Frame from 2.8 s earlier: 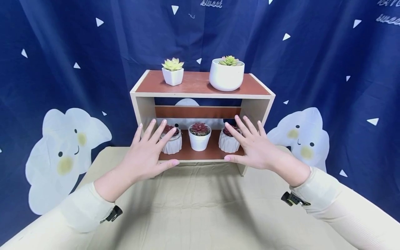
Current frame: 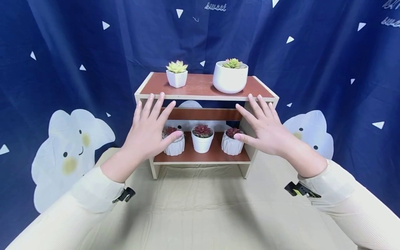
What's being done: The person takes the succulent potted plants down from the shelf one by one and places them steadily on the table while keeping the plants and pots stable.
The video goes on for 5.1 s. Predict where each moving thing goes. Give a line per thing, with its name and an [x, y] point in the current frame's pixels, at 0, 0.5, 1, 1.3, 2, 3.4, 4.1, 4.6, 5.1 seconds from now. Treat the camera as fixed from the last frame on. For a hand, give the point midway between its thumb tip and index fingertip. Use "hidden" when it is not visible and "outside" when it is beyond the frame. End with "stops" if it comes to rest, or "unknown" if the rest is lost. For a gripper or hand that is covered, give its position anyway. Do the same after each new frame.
left hand: [176, 118] [175, 113] [173, 107] [172, 106] [171, 100] stops

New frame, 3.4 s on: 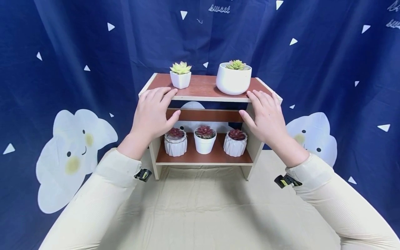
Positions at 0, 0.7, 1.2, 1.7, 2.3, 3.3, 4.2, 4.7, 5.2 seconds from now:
right hand: [244, 101] [245, 100] [248, 96] [248, 85] [244, 77] [242, 69] [240, 71] [241, 73] unknown

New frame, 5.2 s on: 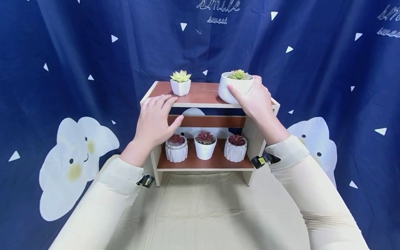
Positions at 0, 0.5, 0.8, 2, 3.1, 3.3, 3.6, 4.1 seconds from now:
large round white pot with green succulent: [237, 87] [240, 89] [244, 87] [262, 96] [287, 111] [290, 112] [293, 116] [296, 121]

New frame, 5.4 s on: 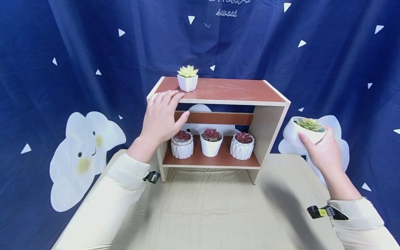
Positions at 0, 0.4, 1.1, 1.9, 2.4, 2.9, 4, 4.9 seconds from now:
large round white pot with green succulent: [304, 132] [301, 137] [292, 144] [283, 152] [280, 156] [275, 161] [271, 169] [270, 171]
right hand: [314, 130] [309, 135] [298, 143] [287, 151] [284, 155] [278, 160] [274, 169] [274, 172]

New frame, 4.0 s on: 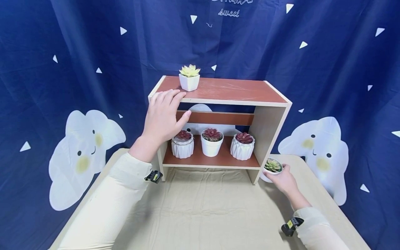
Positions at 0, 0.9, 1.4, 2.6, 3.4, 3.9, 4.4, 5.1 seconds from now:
right hand: [274, 170] [273, 172] [273, 173] [273, 174] [275, 171] [277, 169] [278, 165] [281, 156]

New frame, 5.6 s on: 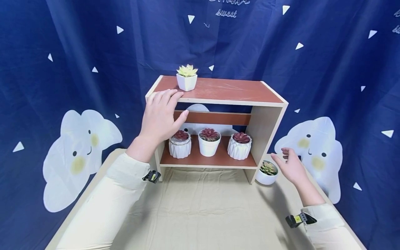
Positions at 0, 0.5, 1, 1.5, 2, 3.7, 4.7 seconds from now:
right hand: [278, 152] [280, 147] [281, 142] [283, 138] [284, 131] [288, 108] [271, 102]

